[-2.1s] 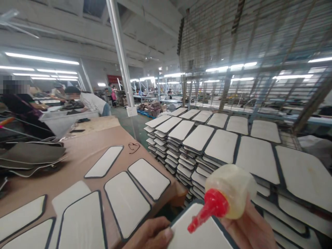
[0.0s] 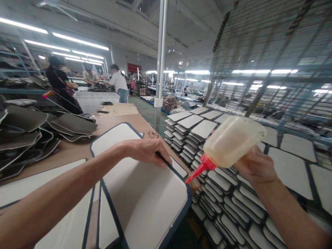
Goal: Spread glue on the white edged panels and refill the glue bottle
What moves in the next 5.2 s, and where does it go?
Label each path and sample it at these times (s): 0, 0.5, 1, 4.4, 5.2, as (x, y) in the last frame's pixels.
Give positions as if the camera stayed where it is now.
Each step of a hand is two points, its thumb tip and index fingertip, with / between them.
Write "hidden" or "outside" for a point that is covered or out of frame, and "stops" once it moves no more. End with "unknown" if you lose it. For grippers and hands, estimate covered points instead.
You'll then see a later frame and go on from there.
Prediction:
translucent glue bottle with red nozzle: (232, 142) (235, 146) hidden (216, 156) (210, 160)
white panel with dark edging: (141, 194) (141, 200) (138, 199) (144, 184) (139, 186)
left hand: (165, 169)/(175, 169) (166, 172)/(175, 172) (163, 169)/(171, 169) (144, 155)/(141, 159) (141, 151)/(137, 155)

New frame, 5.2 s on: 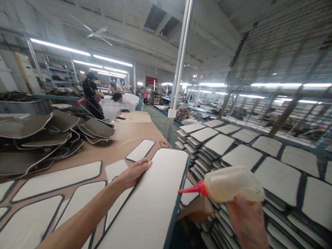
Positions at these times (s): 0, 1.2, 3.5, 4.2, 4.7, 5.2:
translucent glue bottle with red nozzle: (231, 185) (242, 202) (216, 187) (215, 200) (269, 181) (267, 180)
white panel with dark edging: (150, 202) (158, 194) (180, 166) (166, 180) (152, 193) (148, 200)
left hand: (155, 163)/(150, 167) (162, 149)/(158, 150) (160, 173)/(164, 174) unknown
right hand: (236, 190)/(238, 173) (250, 212)/(250, 184) (226, 190)/(219, 179) (230, 204)/(218, 189) (284, 189)/(281, 175) (279, 190)/(275, 169)

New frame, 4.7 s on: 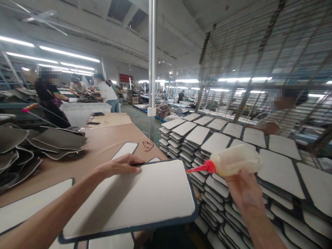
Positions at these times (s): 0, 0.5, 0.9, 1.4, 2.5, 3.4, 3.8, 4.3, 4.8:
translucent glue bottle with red nozzle: (233, 160) (231, 160) (239, 169) (244, 179) (235, 178) (214, 174) (212, 176) (215, 181) (215, 188)
white panel with dark edging: (136, 199) (129, 209) (128, 211) (128, 207) (135, 197) (137, 194) (139, 194) (143, 195) (148, 190)
left hand: (139, 163)/(143, 160) (131, 180)/(138, 170) (132, 178)/(141, 169) (129, 175)/(140, 163) (133, 172)/(142, 166) (135, 172)/(141, 169) (138, 172)/(143, 169) (144, 167)/(146, 166) (146, 163)/(146, 163)
right hand: (243, 164)/(241, 154) (239, 166)/(236, 149) (248, 176)/(247, 157) (256, 187)/(251, 161) (237, 182)/(243, 174) (214, 177)/(215, 175) (213, 180)/(216, 176) (218, 185)/(222, 170) (218, 192)/(220, 173)

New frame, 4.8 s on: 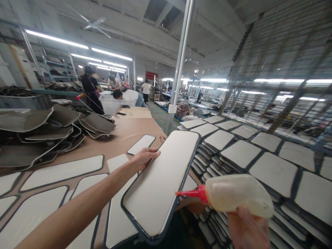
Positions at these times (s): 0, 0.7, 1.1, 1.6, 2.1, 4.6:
translucent glue bottle with red nozzle: (236, 195) (225, 200) (224, 162) (223, 189) (226, 191) hidden
white panel with dark edging: (163, 178) (161, 164) (162, 176) (171, 177) (186, 182) hidden
left hand: (165, 154)/(164, 155) (159, 146)/(158, 148) (164, 151)/(162, 153) (171, 158)/(173, 153) (185, 163)/(186, 156) unknown
right hand: (239, 200)/(244, 181) (226, 211)/(227, 189) (229, 164)/(234, 156) (227, 196)/(230, 185) (233, 193)/(237, 180) unknown

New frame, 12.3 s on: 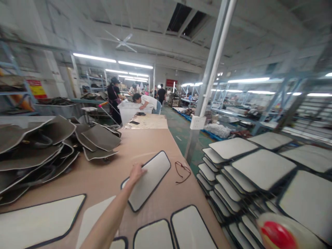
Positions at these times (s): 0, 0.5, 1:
left hand: (146, 171)/(144, 166) outside unknown

